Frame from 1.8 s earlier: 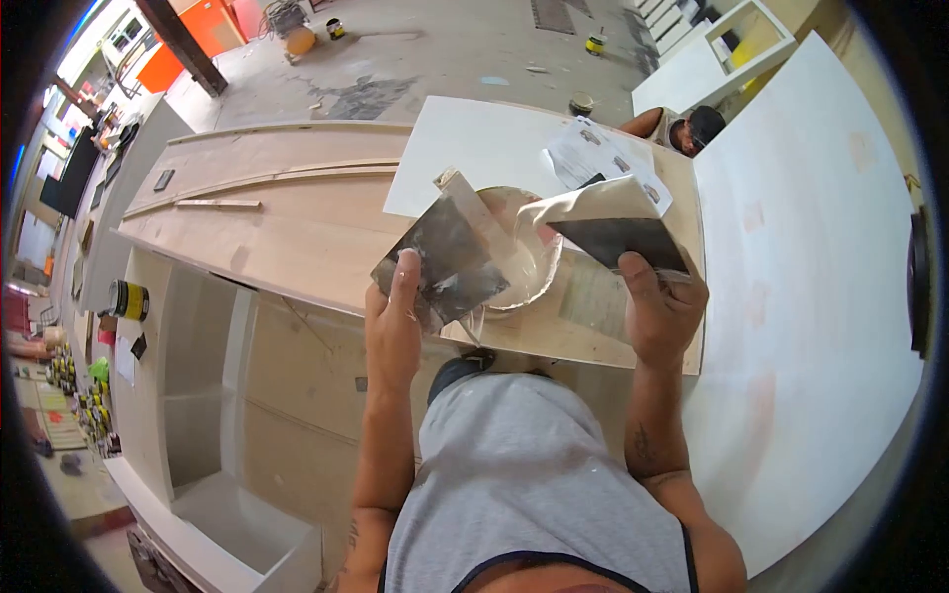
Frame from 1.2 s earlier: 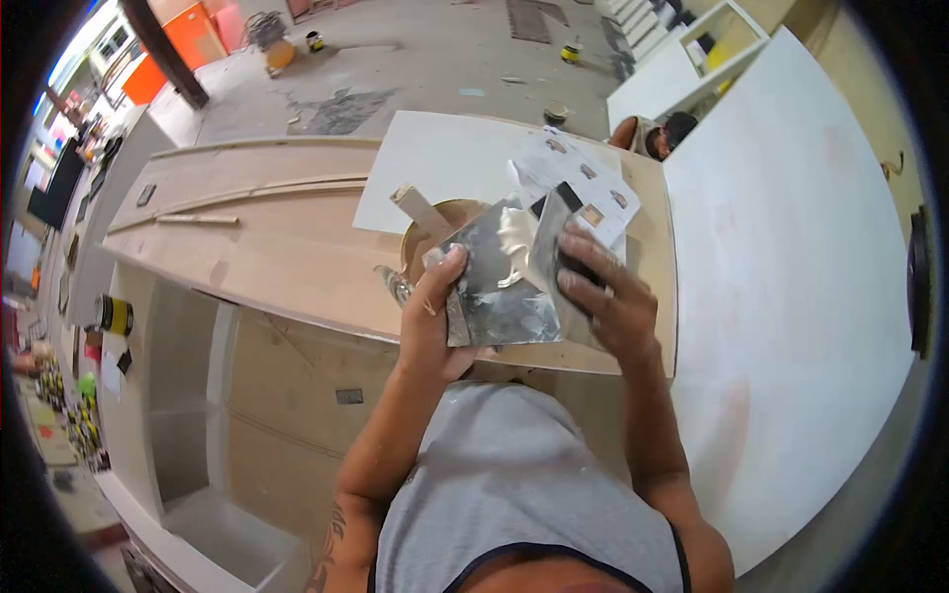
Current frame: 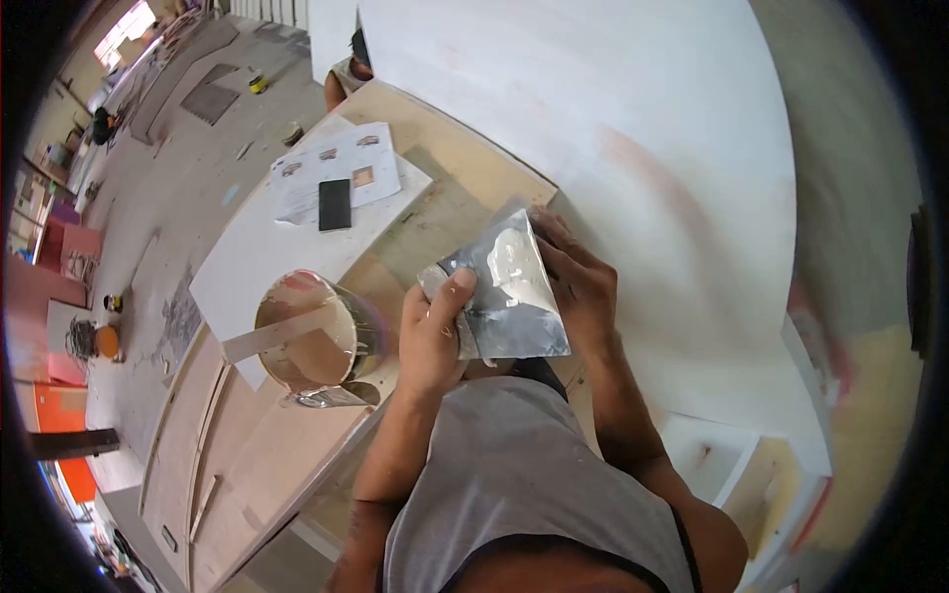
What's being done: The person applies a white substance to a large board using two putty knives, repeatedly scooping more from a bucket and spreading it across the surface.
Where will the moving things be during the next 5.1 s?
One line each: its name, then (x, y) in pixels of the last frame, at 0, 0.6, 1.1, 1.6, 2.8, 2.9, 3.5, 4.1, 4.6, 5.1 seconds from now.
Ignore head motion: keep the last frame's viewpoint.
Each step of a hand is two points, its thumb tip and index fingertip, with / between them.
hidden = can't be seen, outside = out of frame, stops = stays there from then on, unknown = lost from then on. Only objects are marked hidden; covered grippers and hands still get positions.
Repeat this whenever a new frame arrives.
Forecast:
flat metal putty knife: (504, 292) (650, 355) (702, 397) (588, 332) (543, 291) (553, 291) (578, 310) (574, 310) (631, 286) (690, 304)
flat metal putty knife: (537, 245) (725, 339) (716, 392) (739, 119) outside outside (746, 52) (765, 171) (757, 240) (709, 290)
left hand: (461, 274)/(482, 268) (637, 364)/(644, 336) (672, 418)/(725, 403) (570, 353)/(603, 324) (522, 312)/(545, 286) (529, 312)/(554, 290) (558, 326)/(582, 307) (557, 327)/(575, 306) (617, 264)/(631, 270) (680, 254)/(690, 272)
right hand: (542, 268)/(530, 242) (733, 348)/(728, 336) (726, 387)/(716, 379) (779, 151)/(758, 103) outside outside (765, 76)/(762, 40) (771, 201)/(777, 162) (758, 267)/(770, 234) (686, 308)/(708, 276)

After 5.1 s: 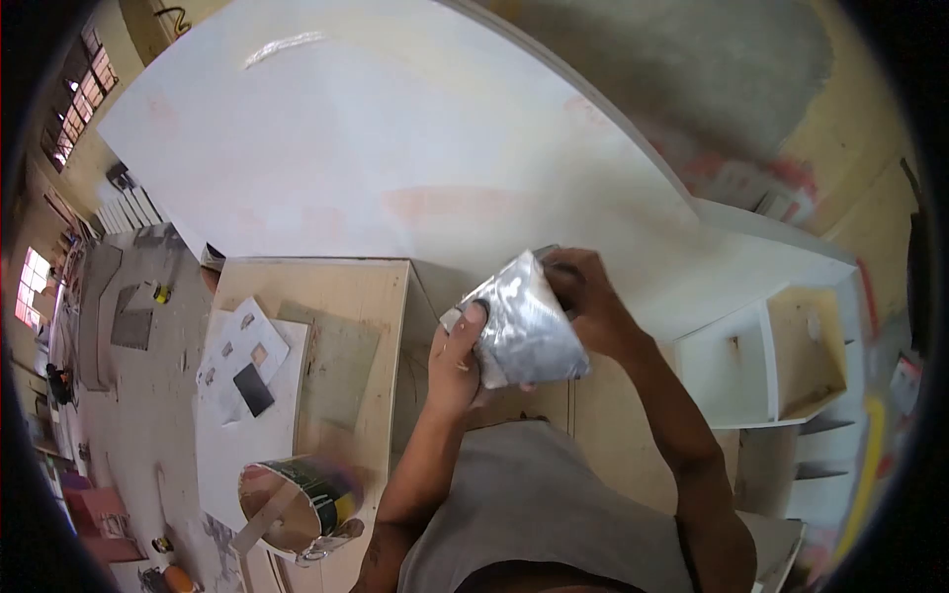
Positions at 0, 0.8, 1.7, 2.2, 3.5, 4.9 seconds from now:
flat metal putty knife: (519, 326) (451, 349) (443, 310) (403, 335) (396, 314) (483, 326)
flat metal putty knife: (558, 277) (468, 82) (543, 120) (433, 264) (466, 64) (522, 318)
left hand: (462, 298)/(506, 290) (437, 385)/(463, 345) (421, 321)/(442, 295) (350, 318)/(392, 297) (358, 314)/(378, 296) (439, 303)/(469, 298)
right hand: (546, 311)/(546, 266) (505, 114)/(473, 68) (555, 143)/(534, 107) (468, 286)/(415, 262) (485, 83)/(451, 57) (517, 330)/(499, 304)

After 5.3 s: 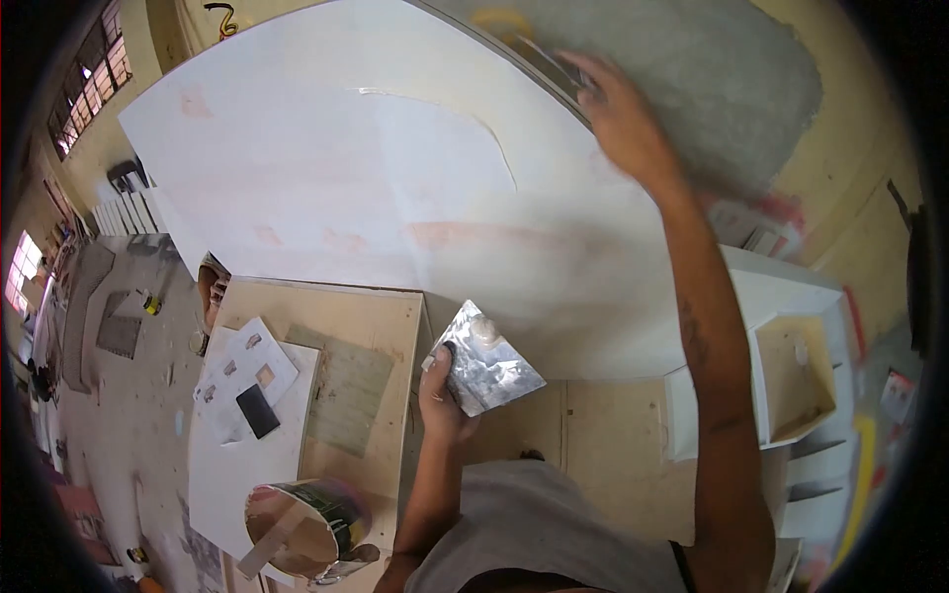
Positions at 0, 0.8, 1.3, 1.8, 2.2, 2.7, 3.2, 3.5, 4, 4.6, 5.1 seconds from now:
flat metal putty knife: (483, 360) (517, 342) (401, 353) (432, 394) (407, 403) (416, 406) (438, 356) (450, 364) (449, 363) (498, 349) (452, 321)
flat metal putty knife: (556, 67) (560, 301) (454, 314) (297, 111) (276, 117) (283, 123) (433, 107) (517, 131) (564, 205) (549, 351) (510, 330)
left hand: (437, 348)/(470, 329) (465, 328)/(485, 311) (400, 394)/(417, 349) (426, 431)/(434, 387) (411, 442)/(402, 397) (418, 433)/(411, 392) (436, 382)/(445, 345) (456, 380)/(456, 342) (419, 367)/(437, 347) (459, 331)/(485, 325) (454, 348)/(455, 313)
right hand: (598, 106)/(564, 58) (565, 318)/(570, 276) (476, 295)/(447, 287) (324, 108)/(298, 112) (295, 113)/(285, 112) (296, 119)/(288, 118) (453, 107)/(422, 93) (535, 136)/(505, 113) (582, 223)/(564, 190) (539, 344)/(523, 322) (533, 318)/(518, 315)

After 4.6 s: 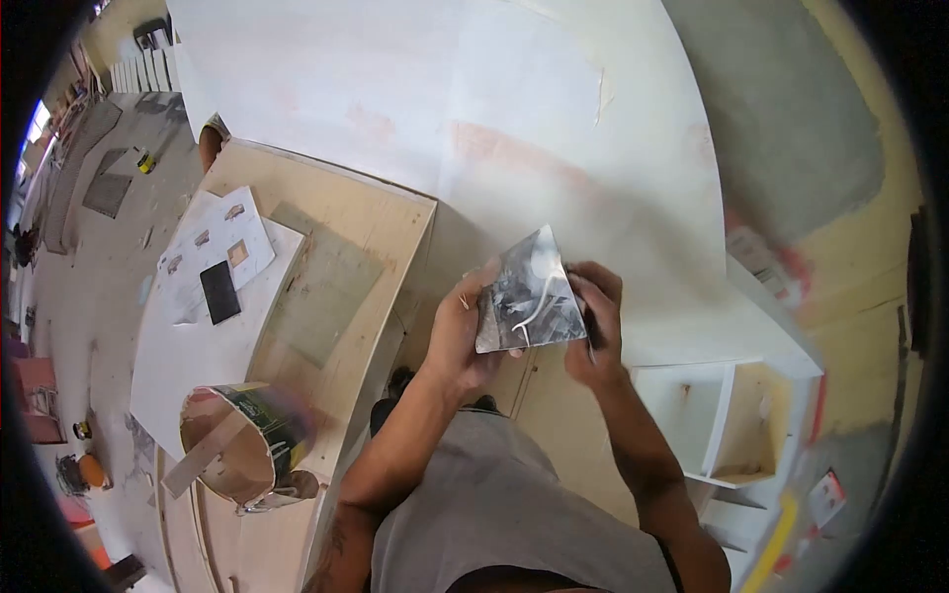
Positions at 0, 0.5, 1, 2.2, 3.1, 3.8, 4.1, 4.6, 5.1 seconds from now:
flat metal putty knife: (528, 296) (497, 248) (422, 311) (397, 295) (412, 311) (506, 326) (470, 283) (403, 329) (392, 358)
flat metal putty knife: (584, 319) (551, 280) (471, 46) outside (621, 176) (555, 294) (523, 300) (339, 32) (337, 39)
left hand: (489, 260)/(521, 263) (487, 283)/(506, 240) (417, 347)/(438, 290) (398, 323)/(405, 278) (398, 331)/(406, 299) (473, 293)/(500, 287) (460, 321)/(464, 259) (399, 363)/(406, 321) (395, 379)/(390, 346)
right hand: (572, 306)/(570, 276) (583, 275)/(564, 265) (489, 93)/(458, 42) (463, 4)/outside (617, 191)/(619, 156) (561, 318)/(553, 282) (551, 286)/(533, 273) (362, 46)/(340, 39) (362, 51)/(340, 37)

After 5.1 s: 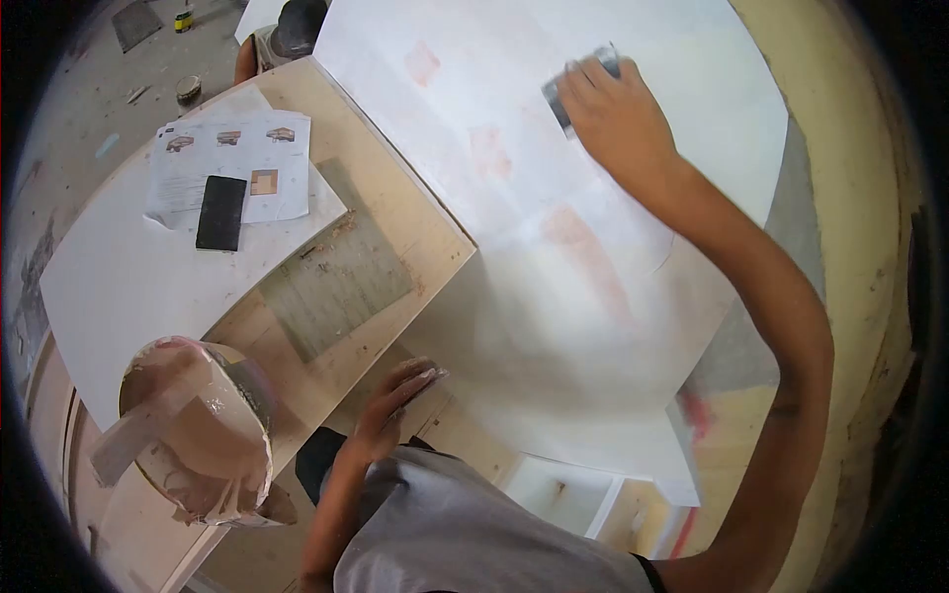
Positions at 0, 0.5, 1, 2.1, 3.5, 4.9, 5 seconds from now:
flat metal putty knife: (420, 388) (405, 396) (464, 395) (548, 402) (419, 396) (487, 420) (510, 413)
flat metal putty knife: (581, 90) (579, 88) (670, 200) (589, 455) (580, 136) (613, 350) (606, 382)
left hand: (409, 409)/(427, 378) (394, 422)/(414, 385) (450, 416)/(477, 386) (532, 374)/(551, 379) (412, 416)/(437, 389) (471, 413)/(475, 398) (488, 394)/(504, 391)
right hand: (591, 119)/(587, 93) (583, 110)/(580, 95) (668, 217)/(671, 193) (567, 448)/(602, 426) (562, 147)/(562, 124) (612, 370)/(616, 344) (601, 405)/(610, 377)

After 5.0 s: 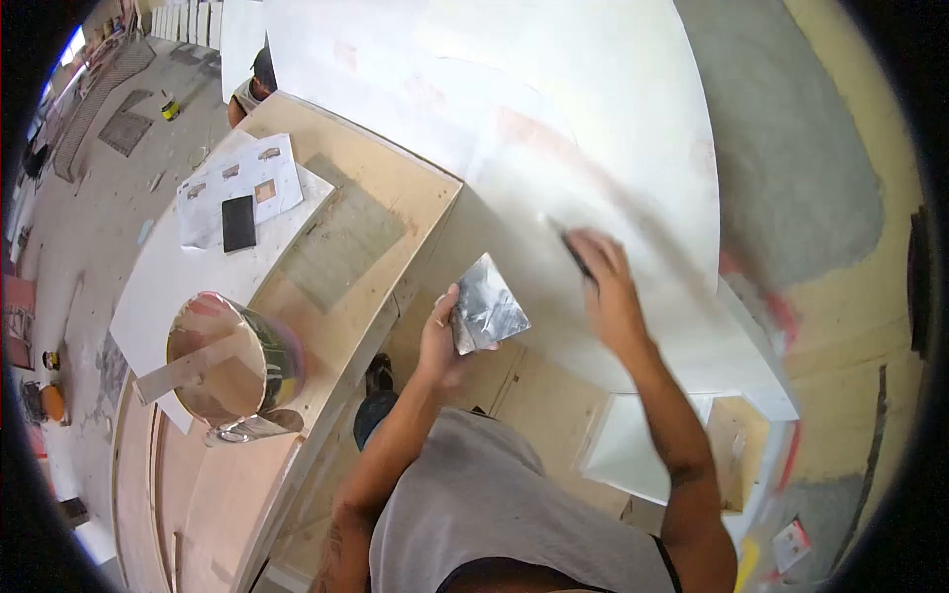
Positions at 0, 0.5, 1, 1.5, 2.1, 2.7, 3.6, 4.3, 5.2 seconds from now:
flat metal putty knife: (486, 307) (433, 236) (432, 292) (389, 339) (412, 338) (415, 370) (467, 273) (412, 322) (421, 390)
flat metal putty knife: (571, 249) (546, 235) (420, 91) (453, 71) (461, 79) (584, 172) (577, 254) (386, 107) (451, 103)
left hand: (453, 288)/(477, 287) (424, 263)/(431, 218) (412, 328)/(445, 285) (382, 361)/(395, 323) (403, 362)/(420, 324) (413, 395)/(426, 351) (437, 277)/(458, 257) (399, 357)/(421, 319) (419, 408)/(422, 375)
right hand: (579, 278)/(570, 241) (541, 252)/(534, 228) (442, 95)/(422, 76) (448, 83)/(444, 75) (464, 92)/(456, 79) (579, 189)/(574, 162) (565, 276)/(566, 249) (394, 113)/(388, 106) (455, 113)/(451, 104)

